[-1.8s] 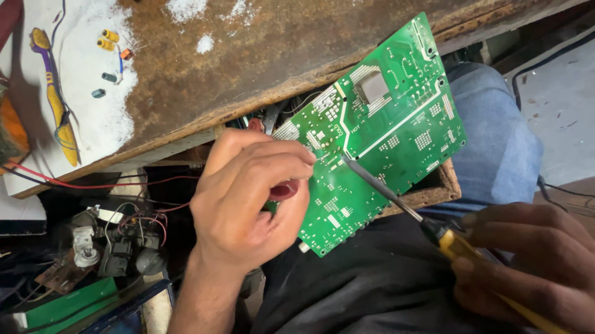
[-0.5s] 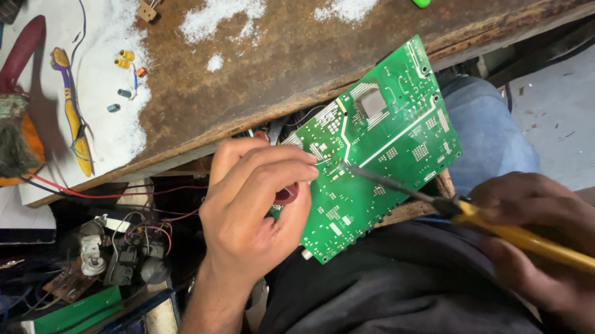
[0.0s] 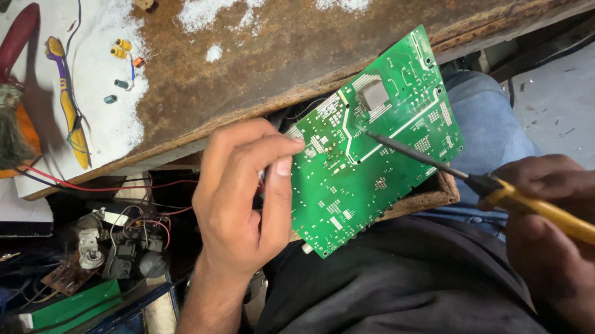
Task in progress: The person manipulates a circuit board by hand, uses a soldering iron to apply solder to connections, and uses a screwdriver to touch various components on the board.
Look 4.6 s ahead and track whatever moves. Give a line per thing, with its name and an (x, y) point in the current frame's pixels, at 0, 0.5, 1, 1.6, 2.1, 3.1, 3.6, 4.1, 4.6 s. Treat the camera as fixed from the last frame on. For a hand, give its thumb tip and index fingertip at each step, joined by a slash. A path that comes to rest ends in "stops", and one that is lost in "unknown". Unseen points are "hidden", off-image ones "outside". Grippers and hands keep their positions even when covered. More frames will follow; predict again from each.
green circuit board: (366, 148) (366, 148) (349, 156) stops
yellow-handled soldering iron: (502, 193) (493, 188) (467, 180) (459, 176) (446, 162) (432, 162) (427, 164) stops
red spool of solder wire: (262, 181) (229, 167) (209, 165) (188, 154) (233, 160) (248, 164) (248, 162) (233, 164) (217, 156)
left hand: (283, 155)/(292, 142) (252, 161)/(240, 130) (232, 151)/(216, 120) (223, 152)/(212, 132) (263, 149)/(258, 132) (272, 152)/(264, 133) (272, 152)/(262, 130) (258, 145)/(253, 131) (247, 138)/(224, 117)
right hand: (530, 213)/(534, 188) (533, 217)/(519, 192) (501, 200)/(485, 182) (499, 190)/(477, 174) (506, 176)/(463, 157) (485, 174)/(448, 154) (476, 177)/(445, 156) stops

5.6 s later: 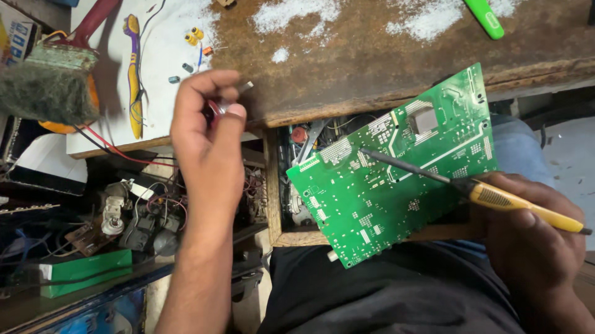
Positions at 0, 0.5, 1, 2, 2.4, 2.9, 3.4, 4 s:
yellow-handled soldering iron: (476, 191) (469, 195) (467, 195) (503, 198) (501, 198) (502, 198) (503, 197) (507, 195)
red spool of solder wire: (217, 111) (268, 140) (290, 146) (336, 167) (347, 171) (353, 170) (347, 170) (320, 176)
left hand: (239, 104)/(233, 82) (297, 141)/(300, 123) (316, 143)/(313, 117) (353, 158)/(360, 141) (363, 161)/(372, 151) (368, 161)/(379, 148) (357, 156)/(370, 149) (346, 153)/(344, 162)
right hand: (532, 214)/(501, 190) (518, 219)/(496, 195) (519, 217)/(494, 195) (566, 214)/(527, 205) (561, 218)/(527, 207) (560, 219)/(527, 208) (560, 217)/(527, 205) (563, 212)/(529, 201)

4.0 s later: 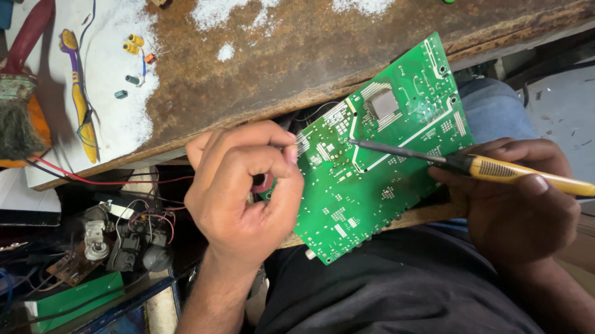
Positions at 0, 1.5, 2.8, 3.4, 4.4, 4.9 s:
red spool of solder wire: (263, 182) (276, 171) (304, 186) (317, 182) (168, 104) (172, 108)
left hand: (291, 151)/(283, 164) (288, 154)/(292, 132) (317, 165)/(317, 166) (326, 164)/(327, 167) (193, 109)/(166, 85) (301, 176)/(315, 139)

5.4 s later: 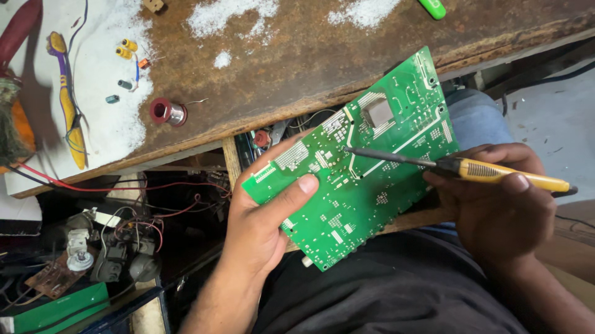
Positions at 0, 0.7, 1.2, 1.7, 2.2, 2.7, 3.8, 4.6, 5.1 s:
green circuit board: (358, 162) (362, 161) (466, 230) (424, 224) (400, 203) (411, 237) (359, 213) (356, 204) (336, 180)
yellow-handled soldering iron: (463, 169) (464, 169) (549, 138) outside outside outside (591, 72) (565, 136) outside
left hand: (311, 181)/(315, 137) (313, 182)/(321, 140) (410, 310)/(444, 254) (399, 316)/(436, 308) (394, 302)/(432, 313) (336, 269)/(338, 201) (272, 213)/(304, 191) (241, 227)/(293, 159) (278, 289)/(285, 192)
right hand: (521, 177)/(489, 168) (524, 176)/(491, 167) outside outside outside (590, 168)/outside (594, 156)/(557, 109) (497, 199)/(523, 134) outside

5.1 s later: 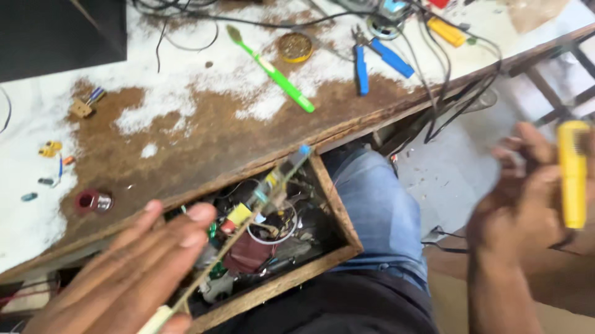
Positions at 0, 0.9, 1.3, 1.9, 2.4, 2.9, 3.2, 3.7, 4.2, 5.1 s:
green circuit board: (237, 232) (289, 257) (347, 251) (367, 272) (335, 300) (346, 292) (349, 298) (350, 302) (346, 297) (329, 279)
left hand: (200, 330)/(197, 242) outside outside outside outside outside outside outside outside outside
right hand: (546, 177)/(565, 151) (461, 156)/(456, 156) (420, 202)/(421, 153) (389, 240)/(420, 184) (399, 203)/(398, 189) (369, 260)/(402, 213) (393, 246)/(409, 218) (409, 246)/(413, 226) (406, 219)/(397, 213) (405, 261)/(418, 249)

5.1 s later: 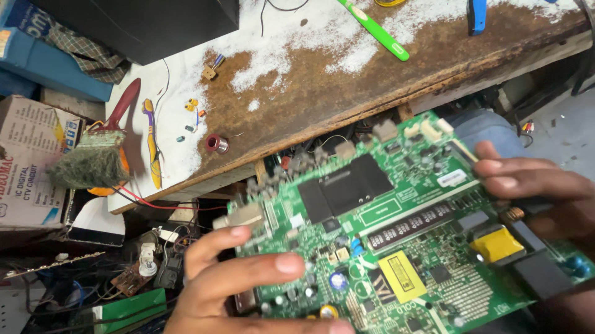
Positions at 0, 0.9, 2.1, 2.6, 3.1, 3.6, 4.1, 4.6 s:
green circuit board: (395, 237) (347, 202) (341, 209) (332, 199) (300, 155) (304, 116) (309, 107) (313, 105)
green toothbrush: (371, 25) (371, 25) (371, 25) (371, 25) (371, 25) (349, 27) (352, 15) (357, 13)
left hand: outside/(324, 329) (300, 312)/(293, 310) (266, 296)/(288, 304) (256, 259)/(260, 256) (239, 210)/(243, 201) (253, 177)/(253, 162) (260, 183)/(250, 156) (193, 116)/(200, 106)
right hand: (498, 241)/(519, 230) (494, 227)/(510, 238) (485, 225)/(513, 247) (432, 205)/(457, 215) (368, 139)/(373, 148) (393, 101)/(349, 81) (359, 45)/(338, 31) (392, 31)/(373, 28)

